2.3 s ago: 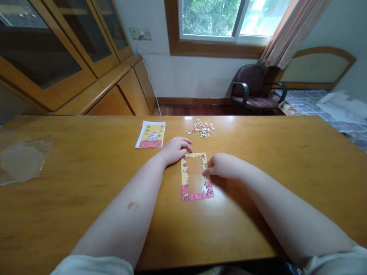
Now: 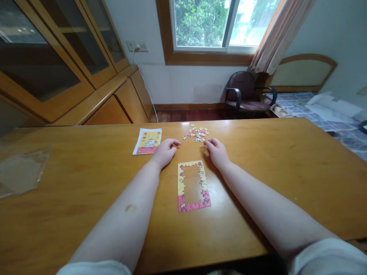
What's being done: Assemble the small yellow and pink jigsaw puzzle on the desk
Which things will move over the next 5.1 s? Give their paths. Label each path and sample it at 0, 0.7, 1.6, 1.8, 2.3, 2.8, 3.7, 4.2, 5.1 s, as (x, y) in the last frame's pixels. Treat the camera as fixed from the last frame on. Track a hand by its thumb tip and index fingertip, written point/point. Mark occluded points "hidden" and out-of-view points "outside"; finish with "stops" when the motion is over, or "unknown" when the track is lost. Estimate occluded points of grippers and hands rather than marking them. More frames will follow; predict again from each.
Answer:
left hand: (175, 148)/(180, 146) (185, 142)/(184, 147) (191, 146)/(193, 148) (189, 145)/(192, 145) (189, 144)/(191, 144) (189, 144)/(191, 144) (184, 143)/(188, 141) (183, 144)/(181, 133) (185, 144)/(190, 142)
right hand: (205, 142)/(203, 144) (204, 141)/(200, 141) (211, 137)/(207, 139) (205, 138)/(201, 131) (211, 137)/(204, 135) (208, 138)/(202, 135) (199, 143)/(197, 140) (202, 143)/(195, 139) (204, 141)/(198, 133)

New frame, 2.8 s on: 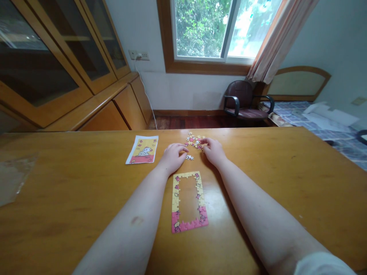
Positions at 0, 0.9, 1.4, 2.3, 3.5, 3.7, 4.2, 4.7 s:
left hand: (185, 153)/(188, 154) (180, 153)/(185, 150) (179, 153)/(178, 142) (182, 153)/(187, 151) (180, 153)/(186, 149) stops
right hand: (206, 147)/(200, 143) (196, 152)/(194, 148) (199, 152)/(193, 148) (201, 150)/(195, 142) (198, 150)/(197, 146) (199, 150)/(197, 147) (198, 150)/(196, 148) (199, 152)/(191, 149)

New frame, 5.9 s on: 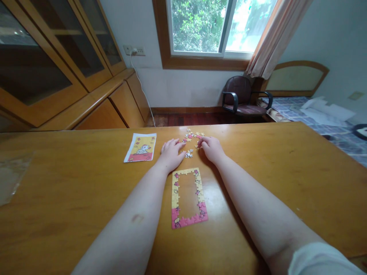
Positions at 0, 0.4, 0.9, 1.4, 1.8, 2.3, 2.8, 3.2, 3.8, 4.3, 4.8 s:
left hand: (185, 152)/(185, 145) (183, 151)/(183, 144) (183, 151)/(183, 145) (177, 148)/(182, 145) (184, 154)/(191, 152) (184, 153)/(188, 146) (188, 153)/(189, 144) (189, 153)/(189, 144) (188, 152)/(186, 142) (185, 148)/(179, 140) (183, 149)/(176, 139)
right hand: (204, 143)/(198, 147) (205, 138)/(204, 137) (198, 147)/(193, 145) (200, 141)/(199, 136) (198, 143)/(197, 139) (195, 145)/(192, 142) (191, 149)/(190, 141) (187, 151)/(187, 138) (197, 140)/(195, 138) (195, 140)/(196, 137) (185, 147)/(183, 144)

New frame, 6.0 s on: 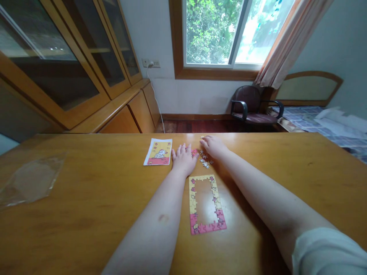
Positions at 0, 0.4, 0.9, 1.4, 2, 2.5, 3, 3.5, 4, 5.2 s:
group of white puzzle pieces: (205, 160) (205, 160) (205, 160) (205, 160) (205, 160) (205, 160) (205, 160) (205, 160) (206, 160) (203, 148)
group of yellow puzzle pieces: (213, 146) (216, 147) (219, 148) (220, 149) (222, 151) (222, 147) (222, 143) stops
group of pink puzzle pieces: (193, 154) (193, 154) (193, 154) (193, 154) (193, 154) (193, 154) (193, 154) (192, 151) (193, 152) (200, 162)
right hand: (200, 140)/(201, 141) (200, 146)/(197, 145) (212, 140)/(208, 138) (219, 134)/(213, 137) (218, 147)/(214, 145) (216, 147)/(215, 143) (216, 143)/(211, 139) (204, 160)/(199, 149) (203, 161)/(197, 158) (200, 147)/(193, 143)

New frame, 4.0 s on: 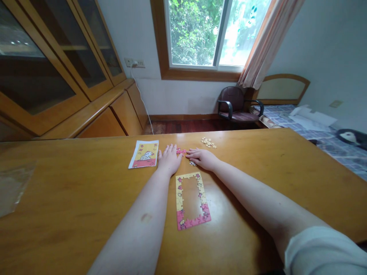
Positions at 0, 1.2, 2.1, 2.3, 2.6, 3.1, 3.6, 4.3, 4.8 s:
group of white puzzle pieces: (193, 159) (189, 148) (184, 147) stops
group of pink puzzle pieces: (180, 152) (187, 162) (190, 164) (190, 164) (190, 164) (190, 164) (187, 163) stops
left hand: (181, 153)/(176, 145) (190, 163)/(194, 161) (193, 168)/(198, 163) (192, 166)/(197, 163) (193, 165)/(197, 163) (190, 159)/(194, 154) (178, 149)/(179, 150) (176, 185)/(174, 178) (180, 191)/(171, 188)
right hand: (190, 160)/(184, 158) (187, 147)/(180, 143) (189, 141)/(185, 135) (198, 142)/(206, 132) (197, 142)/(196, 137) (210, 131)/(207, 131) (222, 144)/(220, 142) (196, 179)/(194, 162) (198, 183)/(192, 163)

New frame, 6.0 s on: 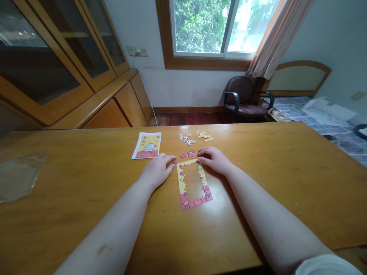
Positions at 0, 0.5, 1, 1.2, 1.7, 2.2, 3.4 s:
pink puzzle piece: (174, 163) (172, 162) (168, 169) (170, 172) (181, 165) (183, 169) hidden
left hand: (173, 163)/(175, 159) (172, 163)/(172, 161) (169, 172)/(168, 171) (171, 175)/(170, 173) (184, 168)/(180, 161) (189, 175)/(188, 163) (191, 198)/(187, 176)
right hand: (199, 158)/(197, 157) (199, 158)/(197, 157) (199, 158)/(197, 158) (199, 158)/(198, 157) (189, 174)/(186, 168) (188, 176)/(182, 172) (192, 177)/(190, 175)

